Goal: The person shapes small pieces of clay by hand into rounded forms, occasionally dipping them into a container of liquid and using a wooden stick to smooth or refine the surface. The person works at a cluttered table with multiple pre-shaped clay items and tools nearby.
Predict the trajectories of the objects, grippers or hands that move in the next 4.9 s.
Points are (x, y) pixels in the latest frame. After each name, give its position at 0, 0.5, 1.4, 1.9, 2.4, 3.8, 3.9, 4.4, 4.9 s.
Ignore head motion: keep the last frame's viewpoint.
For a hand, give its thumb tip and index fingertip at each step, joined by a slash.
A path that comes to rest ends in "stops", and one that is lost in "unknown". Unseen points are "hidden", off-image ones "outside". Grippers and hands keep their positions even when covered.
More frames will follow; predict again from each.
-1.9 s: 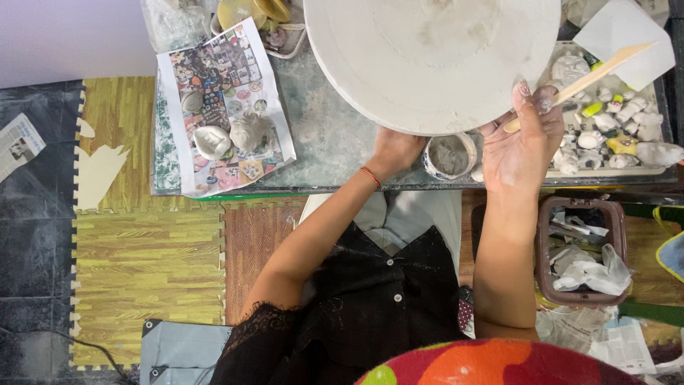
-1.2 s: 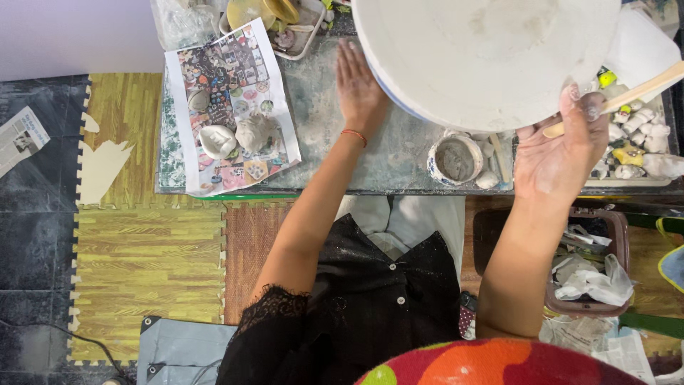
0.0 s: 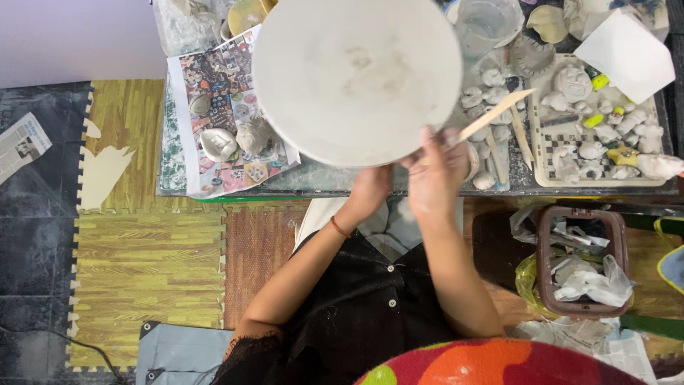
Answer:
round white pottery turntable: (357, 66) (332, 77) (337, 74) (350, 85) (353, 88) (324, 93) stops
flat wooden modelling knife: (486, 119) (470, 125) (467, 123) (460, 137) (465, 133) (523, 121) (547, 117) (516, 119) (445, 44)
small cup of clay slip: (466, 161) (466, 161) (466, 161) (466, 161) (466, 161) (466, 161) (466, 161) (457, 149) (382, 102)
left hand: (386, 164)/(387, 152) (385, 120)/(406, 107) (414, 84)/(438, 71) (399, 136)/(427, 109) (416, 152)/(412, 141) (418, 114)/(427, 101) (420, 117)/(426, 103) (420, 162)/(427, 117) (368, 127)/(349, 89)
right hand: (429, 133)/(437, 138) (403, 140)/(419, 149) (401, 139)/(418, 148) (400, 146)/(418, 130) (403, 148)/(413, 152) (460, 165)/(460, 141) (464, 170)/(491, 131) (438, 164)/(483, 121) (396, 97)/(417, 59)

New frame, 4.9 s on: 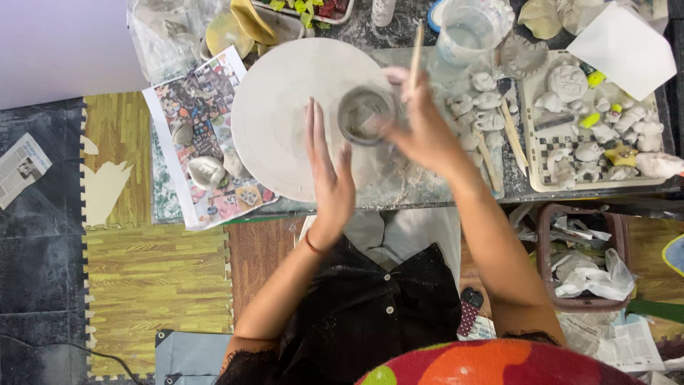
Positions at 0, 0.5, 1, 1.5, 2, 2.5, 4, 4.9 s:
flat wooden modelling knife: (416, 62) (376, 74) (395, 63) stops
small cup of clay slip: (366, 115) (370, 83) stops
left hand: (349, 146)/(326, 111) (407, 179)/(401, 141) (417, 140)/(423, 106) (401, 153)/(412, 122) (392, 126)/(392, 101) (385, 154)/(391, 145) (402, 171)/(402, 149) (406, 131)/(406, 111)
right hand: (376, 112)/(397, 70) (417, 87)/(394, 60) (439, 151)/(441, 134) (424, 134)/(428, 115) (401, 151)/(412, 116) (394, 156)/(405, 120) (379, 80)/(371, 73) (429, 176)/(435, 166)

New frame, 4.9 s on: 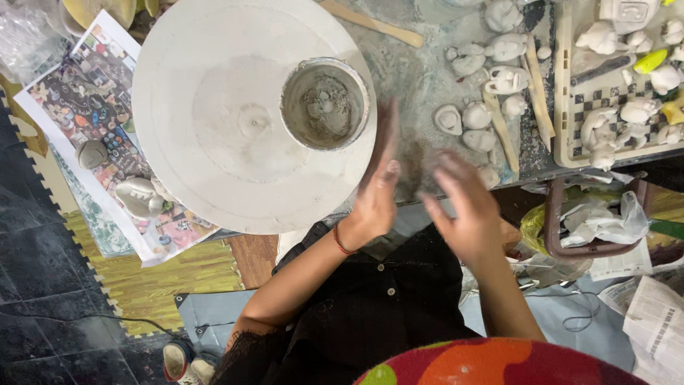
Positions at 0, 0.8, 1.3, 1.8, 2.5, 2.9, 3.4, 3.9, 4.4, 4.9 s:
left hand: (393, 165)/(395, 107) (403, 179)/(394, 126) (407, 188)/(404, 138) (410, 188)/(414, 137) (404, 175)/(401, 124) (402, 176)/(399, 122) (396, 175)/(397, 126) (397, 179)/(401, 145) (409, 184)/(410, 136) (410, 182)/(418, 127)
right hand: (427, 196)/(436, 180) (441, 209)/(456, 171) (443, 209)/(463, 159) (435, 196)/(449, 154) (404, 173)/(436, 133) (410, 166)/(410, 142) (421, 170)/(413, 154) (367, 123)/(381, 112) (385, 122)/(377, 100) (453, 189)/(465, 160)

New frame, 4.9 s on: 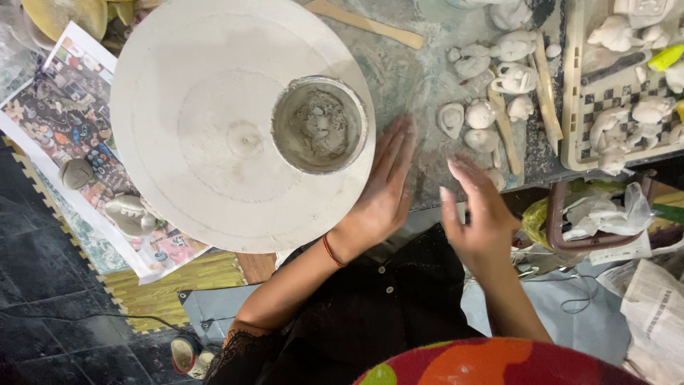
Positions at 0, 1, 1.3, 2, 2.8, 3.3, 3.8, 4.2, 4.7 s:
left hand: (403, 184)/(408, 128) (386, 179)/(402, 122) (385, 177)/(400, 120) (386, 176)/(401, 119) (408, 183)/(405, 149) (405, 199)/(414, 147) (405, 202)/(404, 143) (388, 201)/(390, 138) (385, 198)/(389, 133)
right hand: (446, 190)/(458, 161) (411, 191)/(427, 153) (417, 193)/(451, 136) (430, 165)/(429, 153) (357, 104)/(338, 98) (430, 147)/(435, 119) (412, 197)/(427, 161) (405, 185)/(445, 152) (425, 162)/(423, 154)

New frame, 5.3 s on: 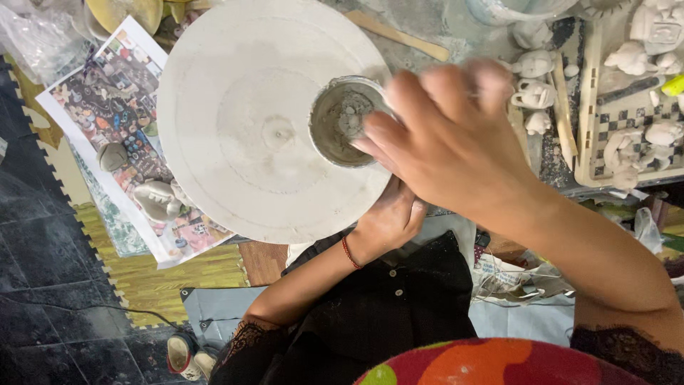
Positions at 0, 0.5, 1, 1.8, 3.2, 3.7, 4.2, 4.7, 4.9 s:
small cup of clay slip: (353, 122) (353, 122) (353, 122) (353, 122) (360, 127) (483, 169) (447, 134) stops
left hand: (419, 198)/(419, 162) (430, 199)/(423, 154) (449, 198)/(446, 147) (452, 185)/(457, 176) (402, 165)/(354, 84) (479, 208)/(494, 140) (434, 192)/(446, 169) (417, 201)/(428, 176) (407, 203)/(422, 175)
right hand: (372, 147)/(403, 124) (373, 142)/(370, 102) (515, 200)/(531, 186) (500, 207)/(509, 189) (483, 198)/(495, 182) (469, 212)/(480, 195) (449, 204)/(455, 177) (445, 200)/(457, 178) (436, 189)/(456, 176)

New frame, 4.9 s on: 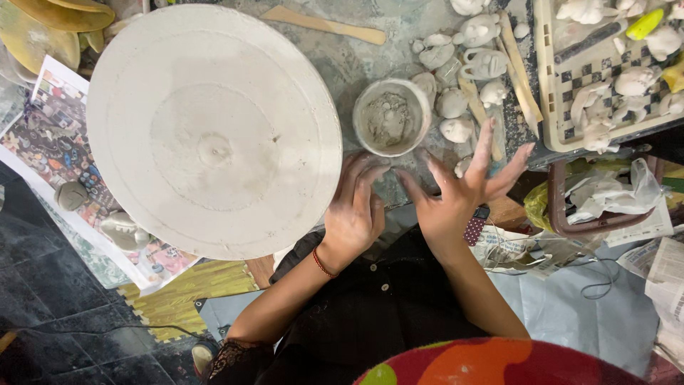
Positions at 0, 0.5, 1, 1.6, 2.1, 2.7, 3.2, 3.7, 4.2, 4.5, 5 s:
left hand: (371, 193)/(378, 163) (369, 193)/(381, 170) (400, 184)/(394, 157) (410, 174)/(401, 153) (408, 169)/(406, 155) (422, 192)/(418, 177) (394, 149)/(383, 142) (393, 209)/(398, 207) (372, 189)/(372, 175) (383, 200)/(350, 164) (409, 206)/(388, 164)
right hand: (401, 173)/(419, 157) (405, 163)/(414, 170) (414, 133)/(403, 123) (455, 153)/(463, 140) (476, 156)/(482, 138) (480, 158)/(488, 142) (411, 183)/(420, 157) (389, 177)/(413, 166) (401, 166)/(406, 175) (438, 145)/(439, 147) (429, 153)/(431, 125)

